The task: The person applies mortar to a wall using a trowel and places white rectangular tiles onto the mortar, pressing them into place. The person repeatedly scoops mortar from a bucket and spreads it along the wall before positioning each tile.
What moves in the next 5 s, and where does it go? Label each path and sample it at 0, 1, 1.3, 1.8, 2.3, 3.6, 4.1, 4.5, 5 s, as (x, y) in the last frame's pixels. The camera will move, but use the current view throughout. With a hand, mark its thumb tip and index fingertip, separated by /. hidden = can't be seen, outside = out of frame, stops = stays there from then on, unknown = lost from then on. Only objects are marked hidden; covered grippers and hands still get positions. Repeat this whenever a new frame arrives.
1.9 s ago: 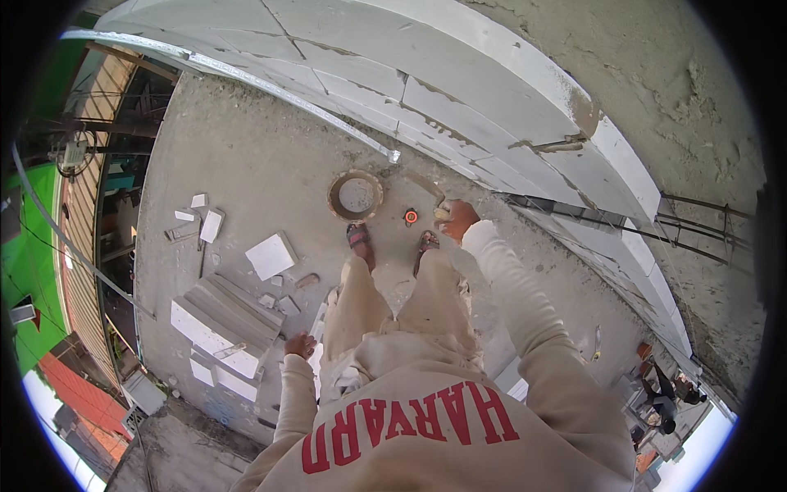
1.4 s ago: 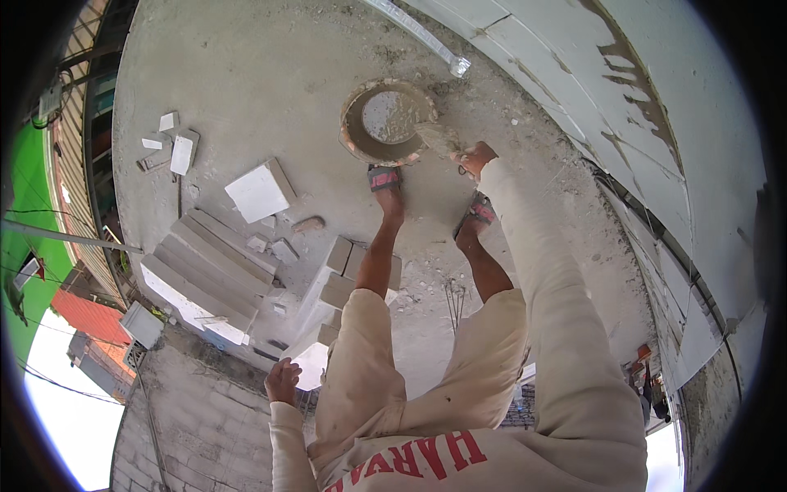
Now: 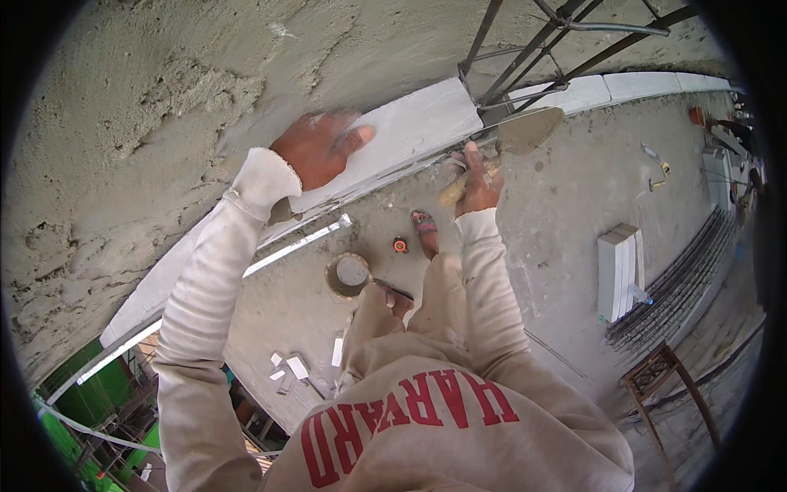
wooden-handled trowel: (510, 141) (511, 143) (509, 144) (640, 223) (584, 59) (606, 221) (572, 189) (560, 160) (572, 184)
left hand: (371, 135)/(351, 117) (368, 131)/(349, 116) (366, 131)/(347, 117) (367, 134)/(347, 119) (377, 127)/(356, 112) (365, 135)/(345, 122) (356, 137)/(332, 128) (360, 136)/(338, 129) (363, 138)/(343, 132)
right hand: (469, 148)/(472, 146) (463, 148)/(478, 147) (467, 147)/(473, 145) (622, 208)/(593, 188) (428, 88)/(456, 104) (551, 178)/(535, 182) (536, 147)/(518, 149) (515, 128)/(500, 135) (530, 158)/(519, 167)

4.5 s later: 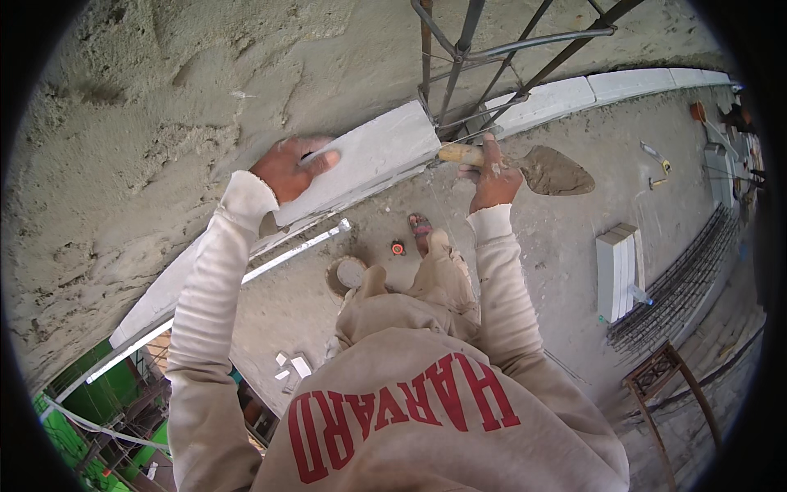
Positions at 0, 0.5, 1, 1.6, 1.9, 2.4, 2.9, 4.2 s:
wooden-handled trowel: (535, 167) (551, 190) (556, 219) (571, 258) (554, 252) (399, 221) (376, 195) (409, 232)
left hand: (338, 156)/(322, 146) (339, 158)/(327, 149) (334, 158)/(323, 150) (297, 153)/(293, 142) (245, 266)/(249, 259) (327, 343)/(332, 345) (363, 359)/(362, 356) (227, 248)/(247, 261)
right hand: (489, 138)/(476, 145) (507, 166)/(499, 174) (521, 195)/(511, 204) (542, 233)/(532, 245) (518, 258)/(523, 268) (417, 254)/(422, 234) (402, 239)/(412, 212) (420, 256)/(430, 249)

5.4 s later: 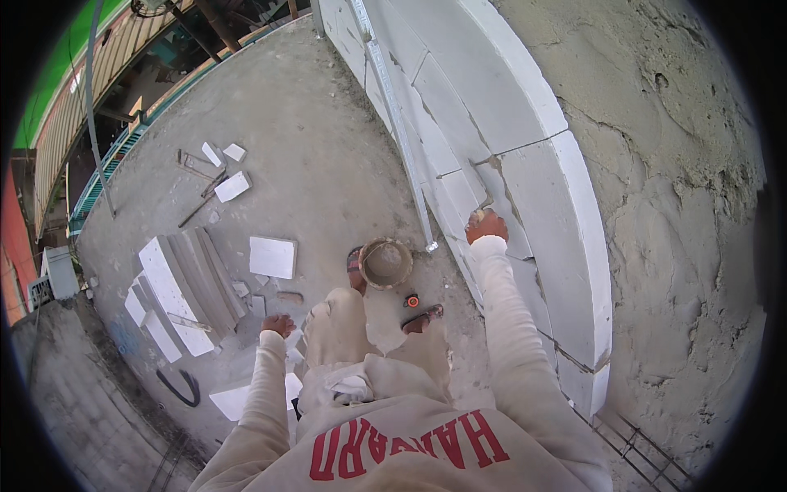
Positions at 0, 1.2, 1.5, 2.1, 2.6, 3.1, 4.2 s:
wooden-handled trowel: (482, 197) (511, 252) (469, 350) (457, 441) (447, 469) (505, 470) (488, 397)
orange mortar bucket: (385, 263) (385, 263) (385, 263) (381, 267) (392, 311) (431, 355) (461, 378)
left hand: (287, 313)/(288, 316) (313, 343)/(309, 345) (350, 287)/(344, 284) (374, 262)/(371, 268) (387, 293)/(380, 302) (424, 343)/(421, 349) (463, 381)/(461, 383)
right hand: (473, 216)/(484, 217) (495, 279)/(501, 292) (458, 377)/(462, 377) (441, 452)/(443, 455) (433, 472)/(431, 473) (490, 478)/(493, 478) (491, 410)/(495, 403)

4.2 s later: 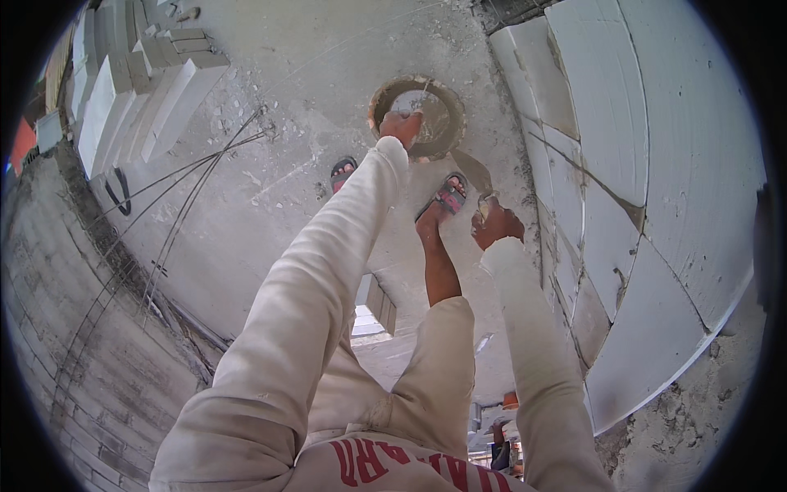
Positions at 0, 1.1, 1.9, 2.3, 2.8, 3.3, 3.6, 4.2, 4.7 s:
wooden-handled trowel: (477, 181) (557, 181) (715, 363) (561, 225) (457, 121) (450, 200) (455, 310) (723, 366) (642, 401)
orange mortar bucket: (417, 118) (421, 127) (421, 127) (421, 127) (424, 125) (438, 193) (460, 295) (431, 418) (349, 422)
left hand: (416, 116)/(415, 127) (304, 247)/(305, 244) (339, 178)/(342, 178) (368, 176)/(369, 179) (406, 149)/(405, 142) (411, 221)/(412, 206) (410, 319)/(413, 303) (357, 425)/(354, 416) (308, 428)/(303, 419)
right hand: (477, 222)/(492, 208) (559, 270)/(558, 281) (673, 403)/(668, 409) (544, 282)/(549, 287) (474, 130)/(477, 124) (471, 235)/(482, 222) (472, 350)/(481, 352) (674, 400)/(677, 387) (611, 425)/(624, 416)

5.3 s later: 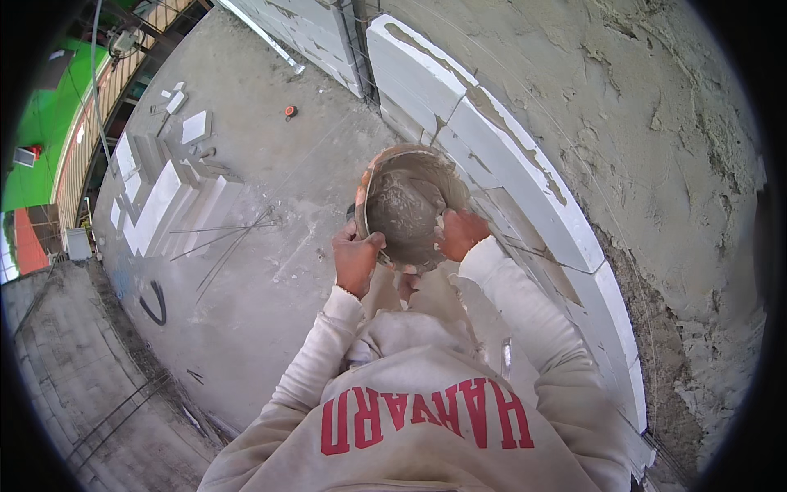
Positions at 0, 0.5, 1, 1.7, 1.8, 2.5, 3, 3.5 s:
wooden-handled trowel: (428, 203) (442, 67) (432, 51) (430, 140) (449, 166) (574, 203) (554, 178) (465, 79)
orange mortar bucket: (409, 207) (362, 160) (282, 190) (386, 170) (429, 173) (442, 201) (383, 225) (341, 249)
left hand: (379, 239)/(378, 230) (333, 189)/(331, 185) (260, 222)/(259, 216) (356, 205)/(354, 197) (395, 206)/(393, 200) (411, 233)/(408, 226) (360, 262)/(356, 257) (330, 293)/(328, 290)
right hand: (442, 237)/(451, 223) (459, 92)/(475, 98) (455, 85)/(468, 75) (464, 179)/(474, 169) (465, 198)/(475, 192) (578, 240)/(586, 234) (558, 210)/(567, 204) (484, 111)/(495, 103)

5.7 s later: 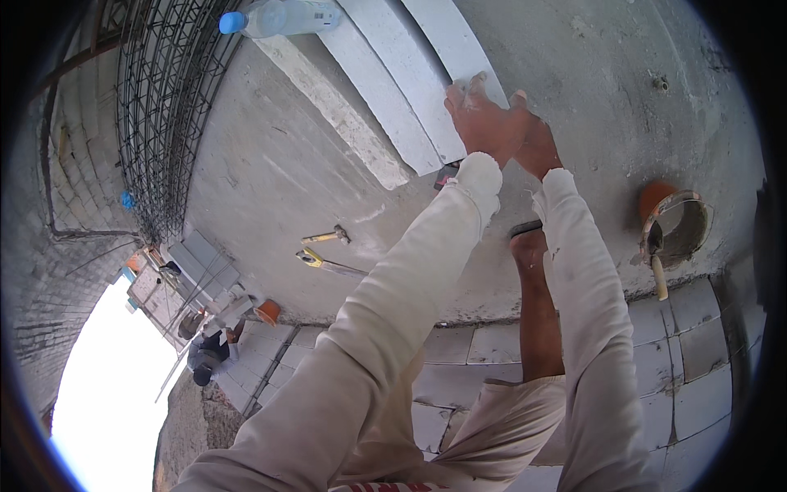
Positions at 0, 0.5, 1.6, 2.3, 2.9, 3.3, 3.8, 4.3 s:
white rectangular block: (461, 47) (446, 31) (438, 31) hidden hidden outside hidden hidden
plastic water bottle with blue cap: (283, 17) (281, 25) (290, 107) (290, 107) (290, 107) hidden hidden hidden
left hand: (519, 97)/(478, 80) (265, 6)/(266, 15) (332, 200)/(342, 205) (536, 408)/(551, 396) unknown
right hand: (498, 139)/(507, 109) (484, 128)/(516, 108) (509, 148)/(546, 127) outside outside outside outside outside

